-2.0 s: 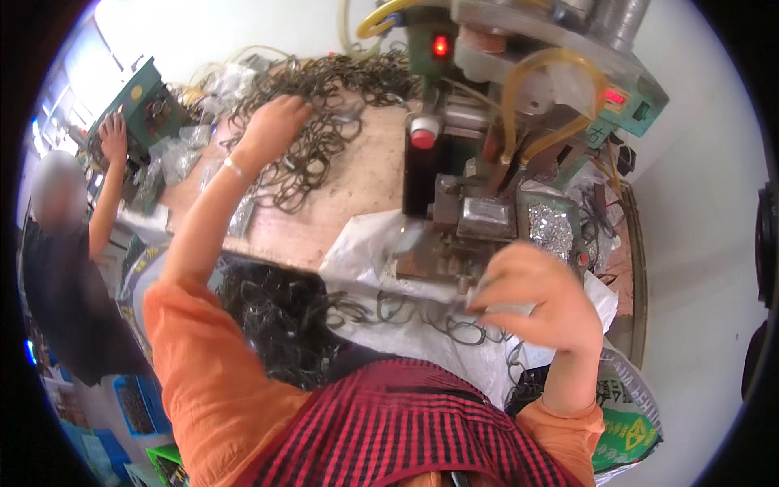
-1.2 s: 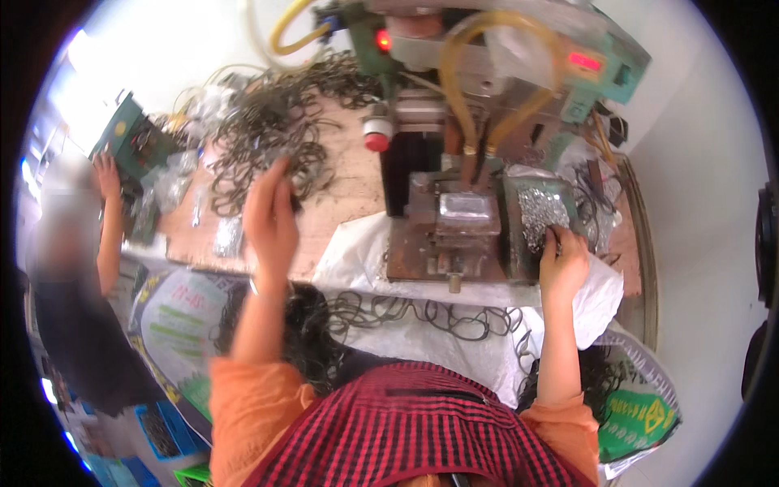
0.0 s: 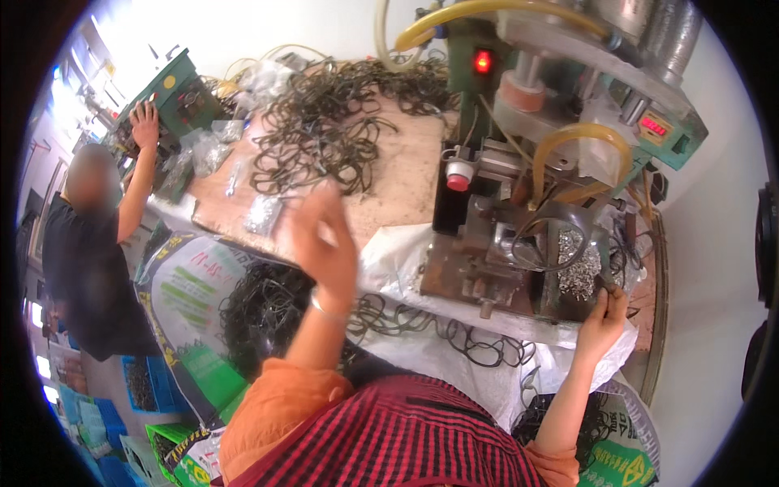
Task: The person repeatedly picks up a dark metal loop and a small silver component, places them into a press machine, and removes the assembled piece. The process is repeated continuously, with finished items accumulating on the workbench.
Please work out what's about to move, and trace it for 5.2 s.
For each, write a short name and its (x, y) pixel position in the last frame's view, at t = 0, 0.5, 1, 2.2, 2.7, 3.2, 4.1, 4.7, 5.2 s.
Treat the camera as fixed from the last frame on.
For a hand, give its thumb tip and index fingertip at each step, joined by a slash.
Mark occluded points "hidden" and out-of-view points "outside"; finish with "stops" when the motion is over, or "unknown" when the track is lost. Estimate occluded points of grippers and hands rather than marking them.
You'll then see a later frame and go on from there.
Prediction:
dark eyeglass-shaped loop: (544, 240) (544, 240) (526, 227) hidden hidden hidden hidden hidden hidden
dark eyeglass-shaped loop: hidden hidden (426, 249) (538, 228) (543, 235) (543, 235) (521, 227) (548, 267) hidden
dark eyeglass-shaped loop: hidden hidden hidden hidden hidden hidden (428, 232) (515, 206) (532, 223)
left hand: (337, 198)/(334, 193) (338, 154)/(350, 152) (430, 272)/(437, 278) (502, 260)/(529, 249) (310, 140)/(316, 134) (333, 130)/(330, 132) (434, 275)/(428, 288) (494, 244)/(518, 236) (508, 253)/(514, 256)
right hand: (600, 289)/(605, 281) (595, 285)/(599, 278) (529, 235)/(548, 214) (563, 250)/(569, 238) (585, 246)/(588, 238) (587, 292)/(591, 280) (542, 225)/(544, 205) (576, 263)/(582, 257) (588, 258)/(593, 253)

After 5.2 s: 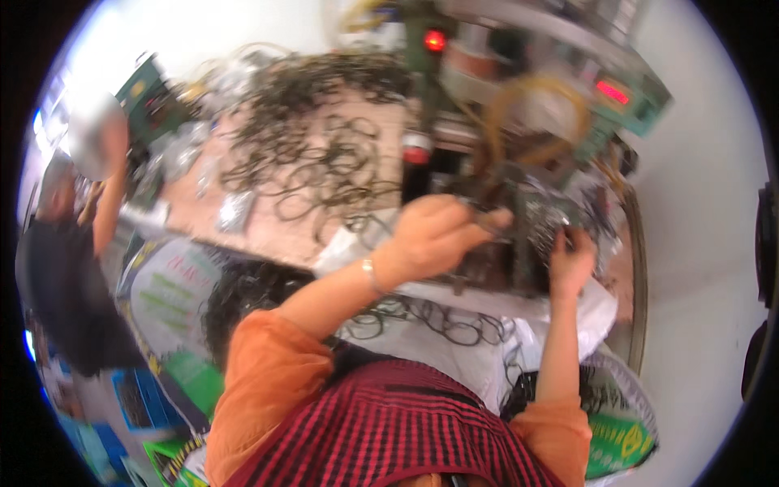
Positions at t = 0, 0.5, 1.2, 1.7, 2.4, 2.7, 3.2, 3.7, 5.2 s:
dark eyeglass-shaped loop: (502, 201) (529, 210) (492, 203) (479, 200) (523, 228) (523, 228) (567, 278) hidden hidden
dark eyeglass-shaped loop: hidden hidden hidden (339, 193) (460, 163) (393, 168) (428, 160) (488, 193) (487, 198)
left hand: (475, 228)/(481, 230) (315, 182)/(319, 173) (337, 142)/(333, 136) (327, 201)/(327, 195) (433, 217)/(441, 217) (405, 236)/(423, 224) (409, 210)/(430, 199) (453, 219)/(486, 211) (420, 255)/(419, 264)
right hand: (562, 233)/(567, 228) (560, 230)/(564, 222) (523, 218)/(529, 205) (497, 197)/(507, 174) (542, 247)/(550, 246) (553, 242)/(553, 243) (590, 256)/(583, 256) (576, 225)/(576, 226) (506, 203)/(523, 183)

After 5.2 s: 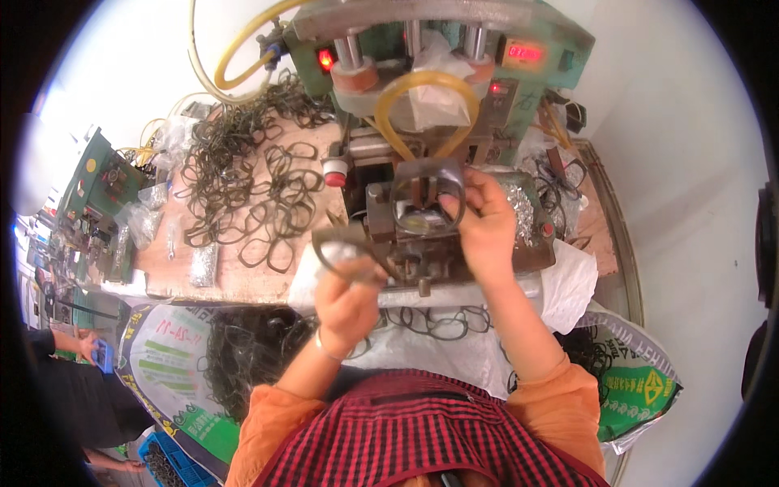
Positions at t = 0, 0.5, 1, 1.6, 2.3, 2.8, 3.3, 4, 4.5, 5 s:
dark eyeglass-shaped loop: (427, 196) (402, 238) hidden hidden hidden hidden hidden hidden hidden hidden
dark eyeglass-shaped loop: (355, 256) (211, 367) (420, 192) (439, 200) (439, 200) (421, 197) (421, 196) (426, 191) (415, 292) hidden
dark eyeglass-shaped loop: hidden hidden hidden hidden hidden (273, 193) (258, 188) (235, 233) (242, 231) (244, 228)
left hand: (372, 269)/(373, 279) (213, 328)/(219, 330) (401, 223)/(420, 213) (330, 223)/(337, 212) (281, 186)/(280, 183) (268, 181)/(267, 175) (262, 190)/(260, 182) (235, 214)/(232, 199) (244, 225)/(247, 232) (248, 214)/(247, 223)
right hand: (447, 196)/(460, 171) (434, 217)/(438, 180) (508, 208)/(516, 207) (513, 203)/(517, 198) (506, 214)/(505, 207) (438, 200)/(447, 184) (429, 195)/(431, 172) (437, 197)/(420, 175) (440, 296)/(427, 280) (535, 273)/(540, 263)

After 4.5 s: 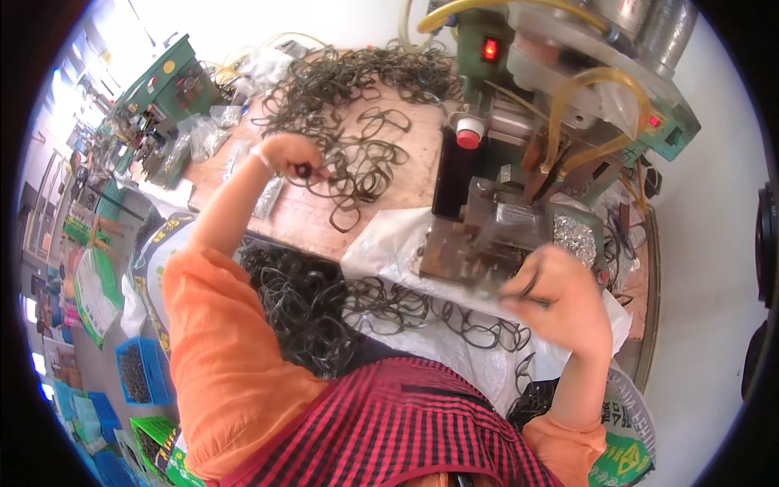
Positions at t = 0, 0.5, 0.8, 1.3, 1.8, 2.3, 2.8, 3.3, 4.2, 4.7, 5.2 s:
dark eyeglass-shaped loop: (314, 174) (317, 172) (334, 173) (344, 171) (335, 175) (479, 185) (515, 206) (554, 222) (522, 209) (496, 232) hidden
dark eyeglass-shaped loop: hidden hidden hidden hidden hidden hidden hidden hidden (409, 237) (248, 342) (501, 199)
left hand: (322, 169)/(323, 177) (331, 160)/(327, 168) (342, 163)/(349, 170) (353, 159)/(358, 164) (339, 162)/(341, 167) (477, 226)/(492, 224) (501, 230)/(510, 234) (317, 166)/(321, 159) (434, 255)/(447, 260) (267, 305)/(263, 319) (508, 226)/(536, 220)
right hand: (511, 302)/(507, 284) (581, 313)/(588, 306) (571, 273)/(584, 264) (579, 268)/(586, 264) (583, 267)/(588, 257) (580, 257)/(585, 250) (579, 247)/(583, 242) (592, 248)/(595, 240) (535, 217)/(549, 200) (528, 229)/(545, 196) (578, 251)/(587, 248)

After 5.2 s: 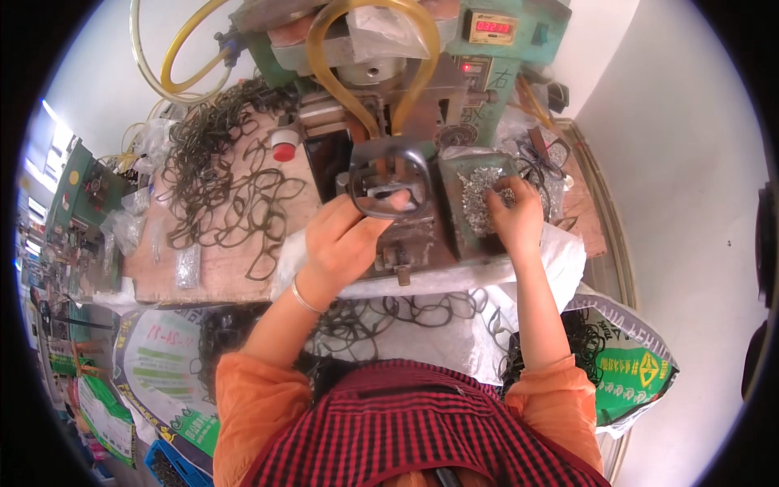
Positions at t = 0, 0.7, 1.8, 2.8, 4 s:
dark eyeglass-shaped loop: (389, 179) (421, 179) (384, 170) hidden hidden
dark eyeglass-shaped loop: hidden (274, 178) (287, 338) (404, 180) (403, 181)
left hand: (383, 208)/(403, 192) (279, 167)/(275, 165) (227, 289)/(227, 294) (373, 224)/(389, 207) (324, 280)/(325, 285)
right hand: (492, 195)/(501, 189) (488, 189)/(489, 181) (400, 181)/(412, 152) (493, 190)/(502, 190) (421, 186)/(429, 166)

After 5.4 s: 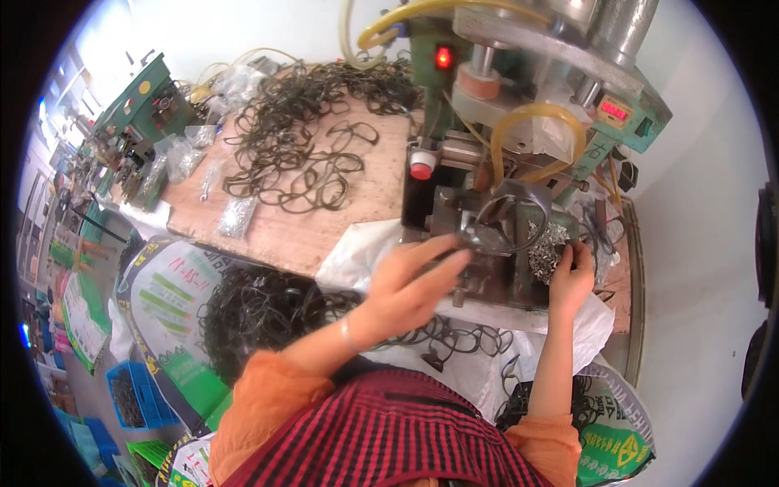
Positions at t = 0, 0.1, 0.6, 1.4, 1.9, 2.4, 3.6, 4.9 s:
dark eyeglass-shaped loop: (509, 219) (509, 219) (509, 219) (500, 214) (502, 189) hidden hidden hidden
dark eyeglass-shaped loop: hidden hidden hidden (325, 193) (311, 188) (290, 193) (477, 205) (486, 217)
dark eyeglass-shaped loop: hidden hidden hidden hidden hidden hidden (387, 198) (411, 258)
left hand: (449, 274)/(459, 254) (356, 235)/(361, 220) (362, 167)/(347, 176) (334, 205)/(318, 219) (323, 193)/(311, 203) (287, 192)/(279, 187) (463, 237)/(483, 231) (396, 279)/(403, 284)
right hand: (570, 249)/(573, 243) (570, 258)/(574, 253) (570, 274)/(572, 265) (497, 214)/(511, 191) (502, 265)/(509, 247) (562, 290)/(571, 283) (572, 253)/(576, 248) (544, 266)/(552, 252)

